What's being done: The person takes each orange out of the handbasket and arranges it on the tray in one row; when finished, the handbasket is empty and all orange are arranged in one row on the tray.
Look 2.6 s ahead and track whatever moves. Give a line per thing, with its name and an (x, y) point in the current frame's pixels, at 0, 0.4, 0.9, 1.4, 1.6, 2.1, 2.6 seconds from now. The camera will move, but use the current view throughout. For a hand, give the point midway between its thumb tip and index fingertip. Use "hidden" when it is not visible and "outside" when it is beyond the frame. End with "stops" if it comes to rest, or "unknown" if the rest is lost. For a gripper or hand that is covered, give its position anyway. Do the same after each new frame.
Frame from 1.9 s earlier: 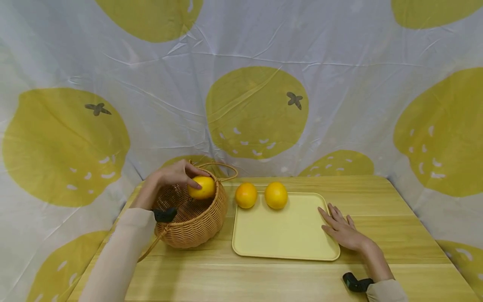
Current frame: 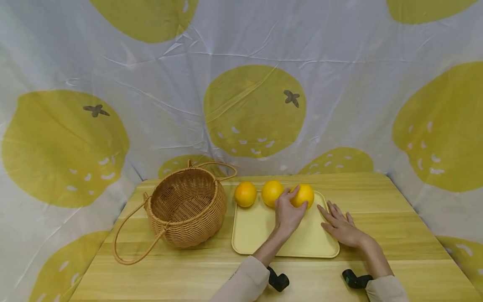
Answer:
orange: (303, 196) (296, 198) (296, 198) (293, 193) (293, 193) (294, 192) hidden

